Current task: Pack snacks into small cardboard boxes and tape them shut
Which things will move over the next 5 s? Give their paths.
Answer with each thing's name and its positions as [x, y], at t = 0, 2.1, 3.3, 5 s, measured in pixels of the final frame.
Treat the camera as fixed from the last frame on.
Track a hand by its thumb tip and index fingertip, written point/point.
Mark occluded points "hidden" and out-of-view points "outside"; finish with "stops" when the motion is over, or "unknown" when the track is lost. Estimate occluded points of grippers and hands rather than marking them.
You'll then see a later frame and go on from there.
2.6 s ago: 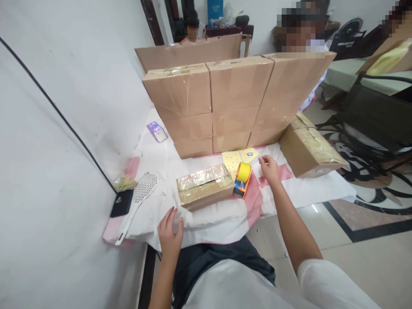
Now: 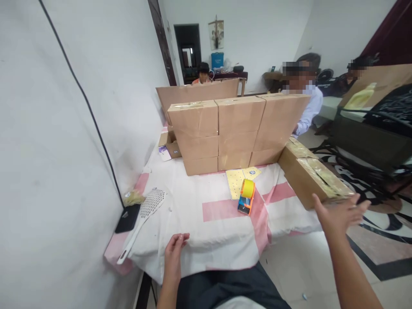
small cardboard box with flaps: [172, 144] [152, 126] [201, 206] [204, 198]
left hand: [183, 236]/[184, 237] [157, 143]/[157, 142] [169, 215]/[173, 201] unknown

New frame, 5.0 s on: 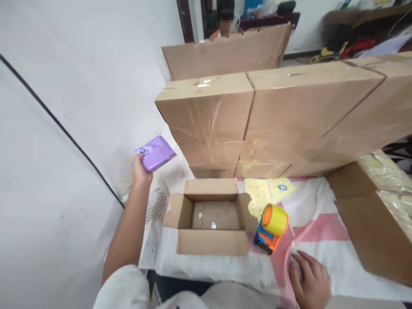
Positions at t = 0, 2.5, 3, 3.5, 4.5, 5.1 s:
right hand: [292, 261]/[292, 256] [296, 269]/[292, 266] [289, 272]/[286, 256] [246, 243]/[240, 229] [242, 229]/[245, 205] [267, 232]/[281, 222]

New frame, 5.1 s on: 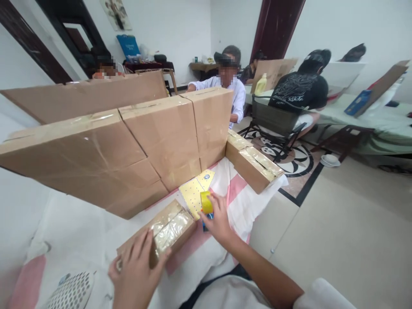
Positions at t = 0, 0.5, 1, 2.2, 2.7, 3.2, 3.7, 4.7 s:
orange and blue tape dispenser with yellow tape: [207, 209] [202, 214] [220, 221] [211, 228] [211, 229] [212, 231] stops
left hand: [158, 247]/[149, 232] [166, 236]/[162, 225] [189, 250]/[188, 239] [217, 240]/[218, 246] [216, 239]/[217, 245] [220, 241]/[220, 246] [218, 244]/[218, 249] [220, 254]/[218, 250]
right hand: [199, 212]/[205, 198] [196, 213]/[198, 212] [214, 216]/[210, 215] [207, 213]/[209, 222] [201, 219]/[202, 219] [202, 222]/[204, 223] [201, 224]/[202, 226] [203, 231]/[205, 226]

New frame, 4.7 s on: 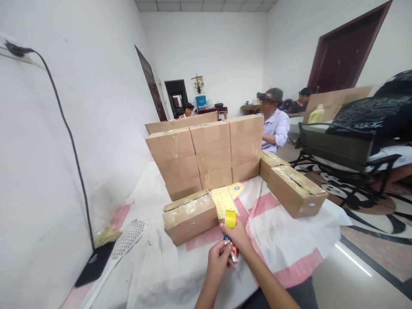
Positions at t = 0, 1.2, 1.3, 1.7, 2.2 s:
orange and blue tape dispenser with yellow tape: [230, 232] [227, 232] [228, 232] [232, 236] [235, 240]
left hand: [232, 243]/[234, 250] [229, 246]/[234, 254] [229, 246]/[234, 254] [233, 253]/[235, 258] [240, 265]/[240, 272]
right hand: [222, 223]/[225, 222] [220, 223]/[221, 221] [220, 222]/[221, 220] [224, 215]/[225, 218] [233, 210]/[228, 218]

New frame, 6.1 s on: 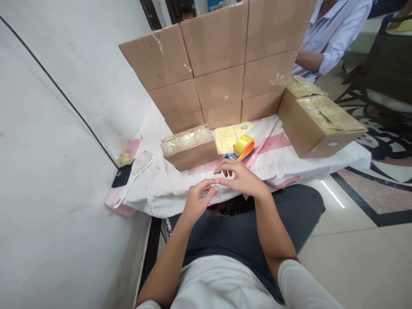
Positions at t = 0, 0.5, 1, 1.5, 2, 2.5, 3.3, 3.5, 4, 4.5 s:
small cardboard box with flaps: [189, 148] [189, 148] [191, 147] [194, 148] [193, 148] [192, 154] [365, 172] [345, 149] [321, 121] [322, 123]
left hand: [217, 187]/[219, 183] [186, 176]/[180, 164] [177, 164]/[174, 151] [181, 164]/[177, 150] [179, 165]/[176, 151] [177, 171]/[173, 160] [183, 175]/[178, 166] [186, 176]/[181, 167] [187, 176]/[185, 169] [141, 164]/[144, 164]
right hand: [217, 178]/[218, 177] [223, 157]/[228, 164] [170, 136]/[175, 139] [174, 141]/[175, 139] [184, 125]/[186, 123] [207, 171]/[211, 133] [360, 198]/outside [339, 168]/[400, 157] [307, 134]/[363, 120] [276, 159]/[292, 150]

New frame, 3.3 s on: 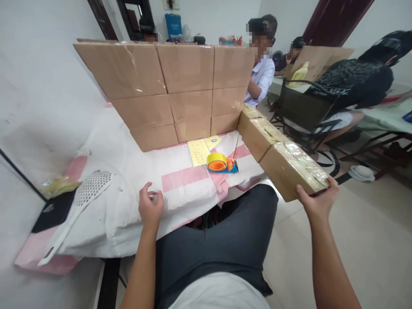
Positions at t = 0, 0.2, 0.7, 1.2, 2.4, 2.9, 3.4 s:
small cardboard box with flaps: [294, 169] [281, 155] [265, 136] stops
left hand: [159, 192]/[151, 183] [161, 193]/[155, 184] [163, 193]/[160, 185] [96, 187]/[100, 187] [94, 170]/[93, 169] [110, 154]/[110, 154] [134, 148]/[137, 149]
right hand: [296, 186]/[328, 175] [282, 168]/[307, 158] [260, 145]/[287, 136] [243, 165]/[252, 158] [247, 166]/[250, 162] unknown

